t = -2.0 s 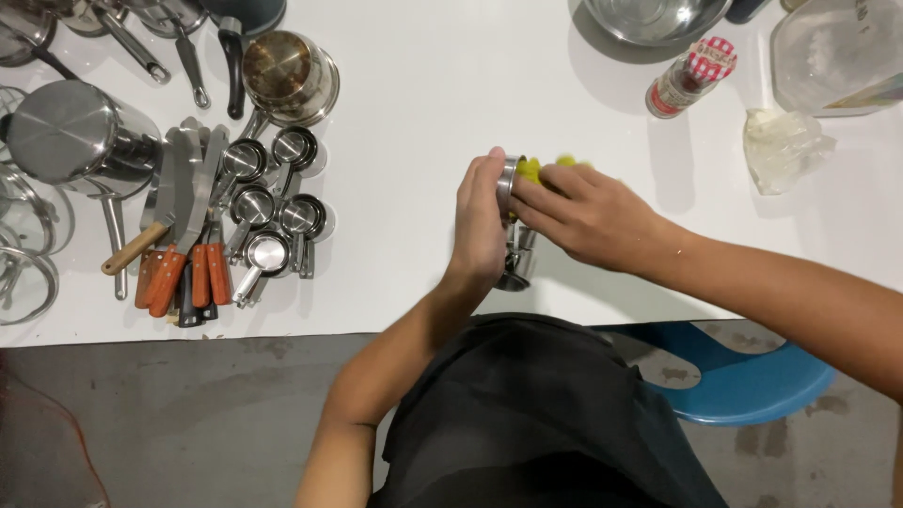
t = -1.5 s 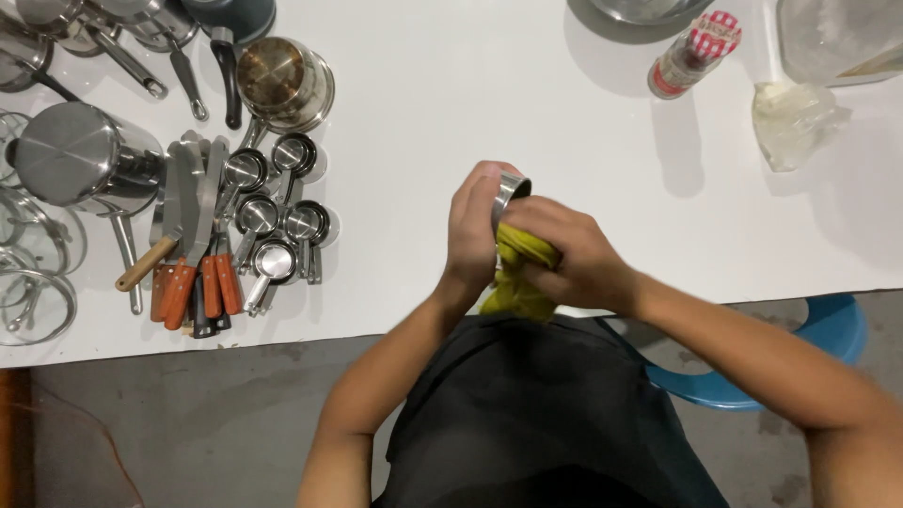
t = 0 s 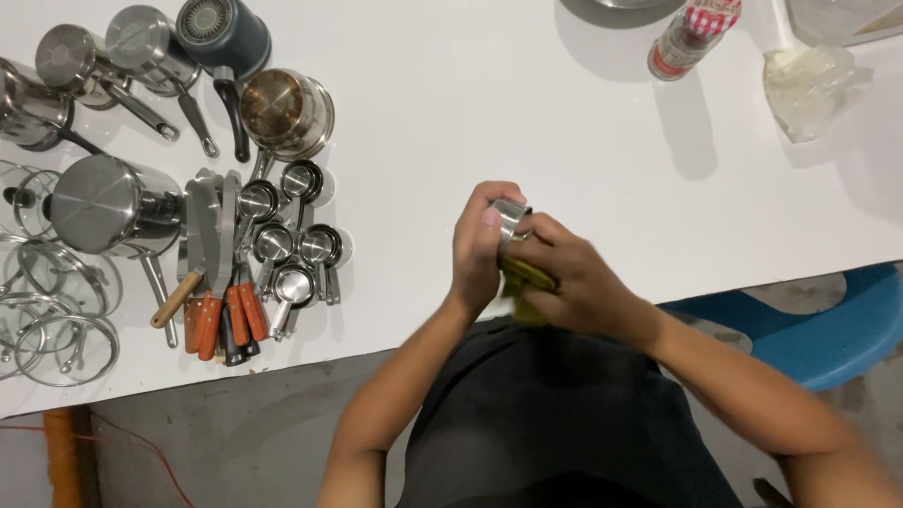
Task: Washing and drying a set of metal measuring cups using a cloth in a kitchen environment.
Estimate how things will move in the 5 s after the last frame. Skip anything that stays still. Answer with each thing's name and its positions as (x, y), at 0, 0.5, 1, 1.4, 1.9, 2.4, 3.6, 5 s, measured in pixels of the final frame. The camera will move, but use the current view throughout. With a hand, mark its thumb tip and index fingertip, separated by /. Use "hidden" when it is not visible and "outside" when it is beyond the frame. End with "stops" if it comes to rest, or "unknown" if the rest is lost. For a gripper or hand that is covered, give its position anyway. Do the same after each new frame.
set of steel measuring cups: (509, 223) (517, 242) (507, 233) (506, 253) (513, 253) (521, 245) (516, 235) (517, 234)
yellow-green cloth: (525, 282) (547, 298) (526, 297) (603, 260) (528, 234) (530, 246) (591, 244) (548, 264)
left hand: (498, 214)/(519, 202) (507, 253)/(527, 207) (483, 237)/(517, 212) (452, 198)/(510, 213) (467, 199)/(521, 203) (478, 190)/(533, 198) (490, 170)/(531, 183) (537, 231)/(527, 240)
right hand: (529, 283)/(505, 256) (557, 262)/(524, 251) (525, 300)/(505, 266) (606, 269)/(591, 223) (538, 257)/(505, 240) (559, 283)/(524, 255) (619, 234)/(596, 188) (558, 217)/(539, 228)

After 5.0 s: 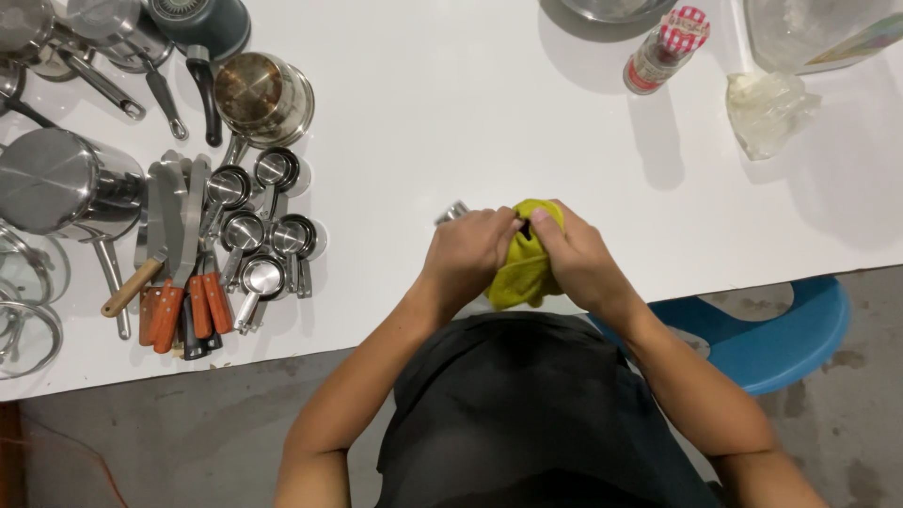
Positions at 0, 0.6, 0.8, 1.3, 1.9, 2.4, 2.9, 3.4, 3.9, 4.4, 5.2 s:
set of steel measuring cups: (497, 226) (531, 201) (513, 207) (465, 186) (493, 195) (524, 221) (519, 213) (525, 204) (529, 230) (538, 254) (533, 220)
yellow-green cloth: (526, 257) (556, 229) (578, 223) (535, 201) (607, 165) (523, 204) (551, 225) (559, 195) (560, 263) (554, 284) (563, 235)
left hand: (516, 224)/(506, 233) (516, 246)/(524, 183) (511, 243)/(518, 181) (478, 197)/(503, 179) (496, 210)/(511, 193) (532, 257)/(539, 243) (537, 239)/(534, 238) (539, 237)/(533, 240) (525, 253)/(507, 181) (527, 270)/(503, 183) (537, 241)/(506, 160)
right hand: (538, 210)/(519, 221) (610, 160)/(556, 169) (633, 153)/(603, 159) (555, 217)/(552, 175) (648, 162)/(622, 129) (522, 218)/(530, 175) (569, 175)/(528, 180) (564, 210)/(562, 172) (580, 191)/(530, 209) (568, 202)/(515, 246) (596, 202)/(535, 193)

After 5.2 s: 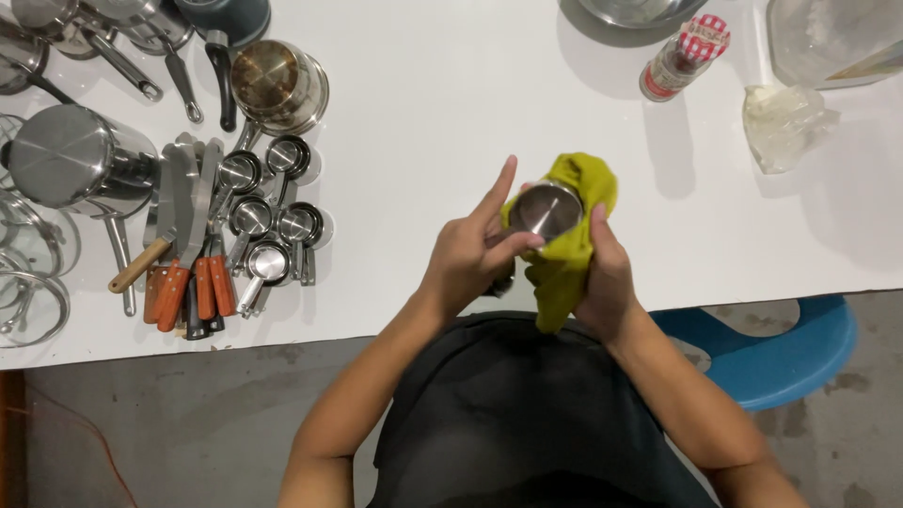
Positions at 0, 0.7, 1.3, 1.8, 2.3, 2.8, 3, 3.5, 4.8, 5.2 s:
set of steel measuring cups: (539, 220) (505, 233) (497, 217) (495, 203) (475, 198) (469, 186) (440, 168) (444, 193) (528, 234) (514, 189)
yellow-green cloth: (569, 237) (551, 225) (552, 195) (524, 265) (616, 256) (531, 307) (514, 311) (498, 302) (556, 171) (570, 219)
left hand: (542, 241)/(516, 158) (462, 207)/(512, 232) (473, 197)/(514, 218) (485, 196)/(520, 205) (434, 189)/(495, 203) (382, 165)/(527, 181) (357, 168)/(490, 139) (381, 241)/(427, 156) (505, 227)/(525, 221) (525, 225)/(534, 220)
right hand: (604, 205)/(543, 193) (550, 222)/(553, 194) (532, 228)/(508, 197) (506, 241)/(502, 222) (655, 208)/(607, 210) (521, 252)/(483, 274) (515, 264)/(479, 268) (476, 261)/(458, 254) (555, 239)/(534, 200) (568, 204)/(571, 172)

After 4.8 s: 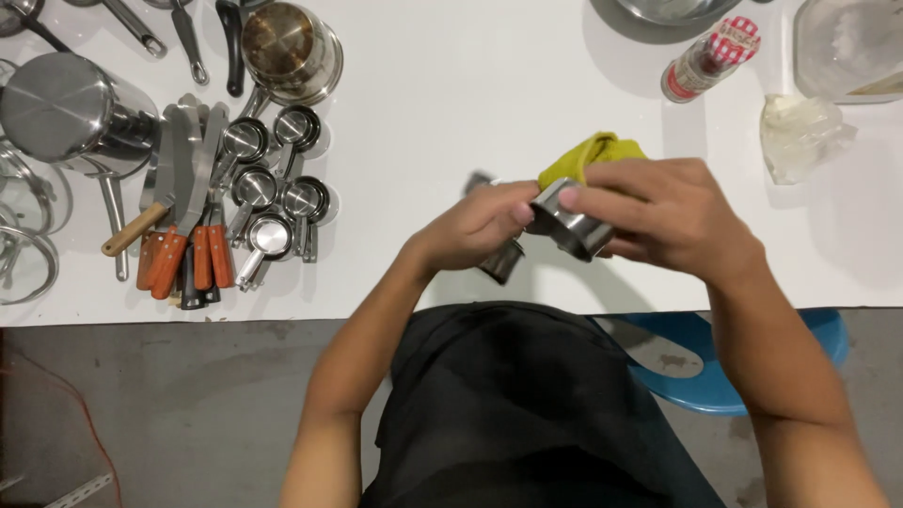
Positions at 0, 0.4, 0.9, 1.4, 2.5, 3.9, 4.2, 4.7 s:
set of steel measuring cups: (553, 223) (542, 176) (516, 181) (545, 198) (542, 183) (540, 224) (535, 225) (545, 231)
yellow-green cloth: (590, 159) (590, 212) (597, 234) (579, 199) (567, 223) (561, 281) (560, 275) (567, 297)
left hand: (530, 214)/(547, 210) (551, 213)/(560, 209) (479, 170)/(522, 172) (530, 200)/(531, 150) (531, 180)/(535, 145) (511, 245)/(525, 190) (540, 228)/(545, 199) (536, 218)/(551, 225)
right hand: (579, 229)/(567, 187) (590, 196)/(594, 164) (589, 250)/(614, 216) (571, 222)/(558, 206) (556, 216)/(544, 181) (554, 250)/(533, 230) (530, 288)/(537, 244) (576, 252)/(551, 234)

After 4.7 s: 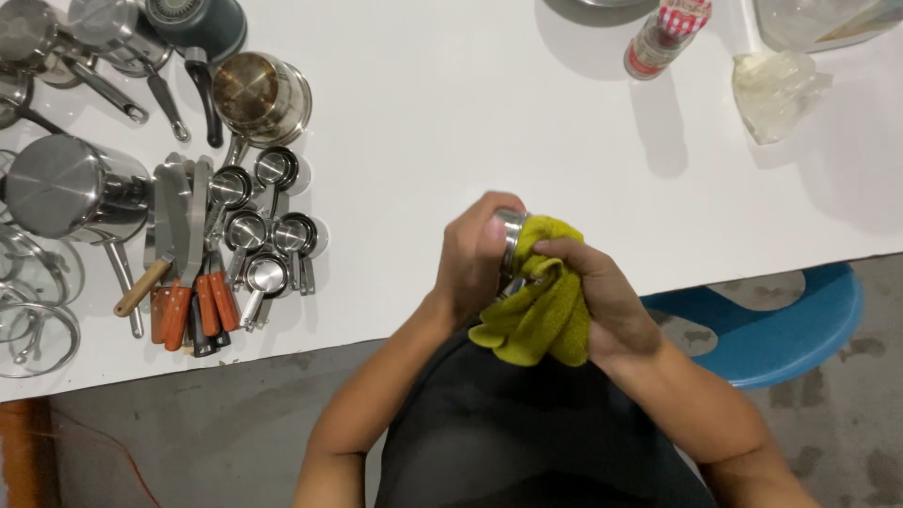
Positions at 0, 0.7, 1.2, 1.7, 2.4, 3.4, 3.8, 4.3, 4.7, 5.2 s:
set of steel measuring cups: (509, 237) (493, 247) (487, 234) (475, 210) (474, 227) (503, 214) (523, 188) (507, 209) (515, 241) (530, 238)
yellow-green cloth: (540, 299) (533, 285) (504, 259) (512, 246) (508, 299) (548, 247) (571, 216) (522, 201) (531, 247) (547, 274)
left hand: (495, 227)/(519, 229) (465, 189)/(511, 216) (459, 201)/(499, 208) (439, 182)/(492, 190) (431, 171)/(495, 196) (509, 231)/(512, 220) (494, 209)/(503, 180) (507, 230)/(506, 224) (510, 257)/(506, 255) (517, 261)/(504, 209)
right hand: (541, 254)/(518, 238) (522, 250)/(488, 239) (503, 253)/(496, 230) (541, 237)/(531, 193) (513, 249)/(484, 275) (595, 196)/(550, 187) (588, 231)/(619, 182) (559, 158)/(520, 154) (534, 174)/(503, 201) (577, 185)/(523, 247)

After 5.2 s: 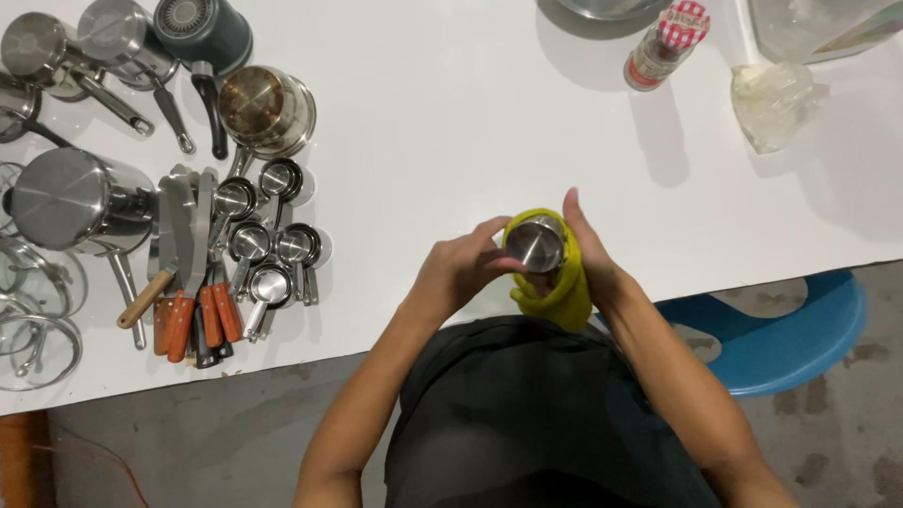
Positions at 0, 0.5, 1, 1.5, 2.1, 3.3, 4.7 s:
set of steel measuring cups: (535, 247) (473, 196) (457, 185) (497, 227) (468, 205) (490, 176) (355, 246)
yellow-green cloth: (552, 282) (612, 204) (492, 294) (544, 267) (549, 229) (502, 270) (511, 222)
left hand: (522, 269)/(508, 218) (481, 203)/(469, 185) (425, 194)/(436, 158) (481, 252)/(467, 216) (454, 239)/(450, 198) (482, 202)/(442, 166) (354, 262)/(318, 243)
right hand: (580, 194)/(527, 256) (691, 141)/(642, 146) (513, 235)/(474, 242) (528, 236)/(526, 200) (590, 195)/(553, 176) (503, 205)/(480, 200) (529, 175)/(521, 167)

